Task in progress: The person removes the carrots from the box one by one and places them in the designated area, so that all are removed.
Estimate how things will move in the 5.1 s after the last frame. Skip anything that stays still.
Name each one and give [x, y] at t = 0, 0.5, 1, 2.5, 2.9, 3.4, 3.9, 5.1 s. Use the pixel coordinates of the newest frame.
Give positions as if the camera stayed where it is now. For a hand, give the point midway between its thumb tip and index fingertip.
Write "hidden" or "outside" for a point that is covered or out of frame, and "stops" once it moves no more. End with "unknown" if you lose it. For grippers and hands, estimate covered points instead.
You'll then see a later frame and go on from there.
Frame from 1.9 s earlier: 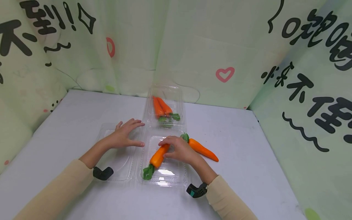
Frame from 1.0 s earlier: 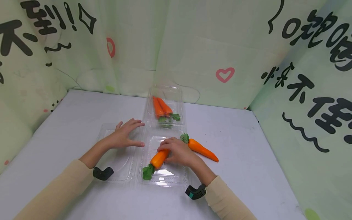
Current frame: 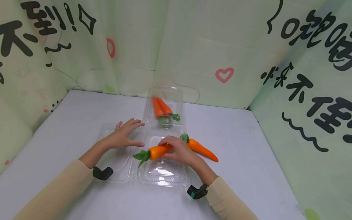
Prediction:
orange toy carrot with green leaves: [157, 152] [158, 146] [158, 142] [175, 136] [178, 136] [180, 137] [183, 138] [189, 141]
left hand: [150, 134] [148, 133] [148, 133] [151, 123] [151, 122] [152, 121] [152, 121] [154, 119]
right hand: [165, 150] [165, 147] [166, 144] [182, 139] [185, 139] [187, 140] [190, 141] [196, 145]

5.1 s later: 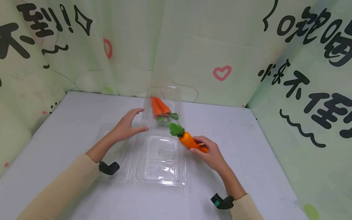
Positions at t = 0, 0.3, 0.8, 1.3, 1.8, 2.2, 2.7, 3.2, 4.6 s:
orange toy carrot with green leaves: [188, 140] [189, 141] [192, 142] [194, 144] [196, 146] [197, 147] [197, 149] [198, 156] [196, 156]
orange toy carrot with green leaves: [201, 149] [201, 149] [201, 149] [201, 149] [201, 149] [201, 149] [201, 149] [201, 149] [195, 144]
right hand: [194, 143] [196, 144] [198, 145] [200, 146] [203, 149] [204, 151] [205, 153] [206, 157] [203, 152]

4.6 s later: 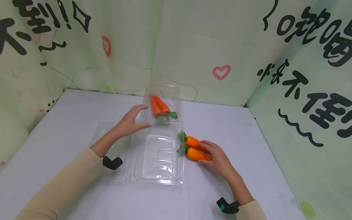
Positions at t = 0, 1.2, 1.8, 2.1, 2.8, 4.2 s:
right hand: [202, 151] [208, 154] [205, 148] [203, 145] [199, 138] [189, 131]

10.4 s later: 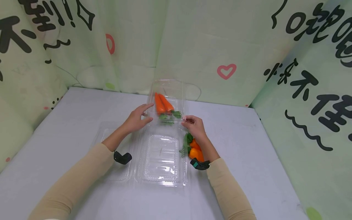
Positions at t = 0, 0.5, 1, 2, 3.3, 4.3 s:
clear plastic clamshell box with two carrots: [167, 103] [167, 104] [166, 104] [166, 103] [163, 101] [158, 101]
left hand: [159, 111] [159, 111] [158, 111] [158, 109] [155, 105] [149, 102]

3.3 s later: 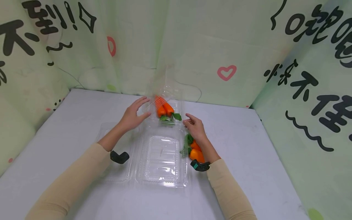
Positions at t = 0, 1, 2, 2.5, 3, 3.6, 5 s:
clear plastic clamshell box with two carrots: [164, 102] [158, 102] [154, 102] [152, 102] [149, 102] [147, 103] [145, 106]
left hand: [156, 106] [149, 103] [142, 100] [138, 98] [133, 98] [127, 97] [114, 98]

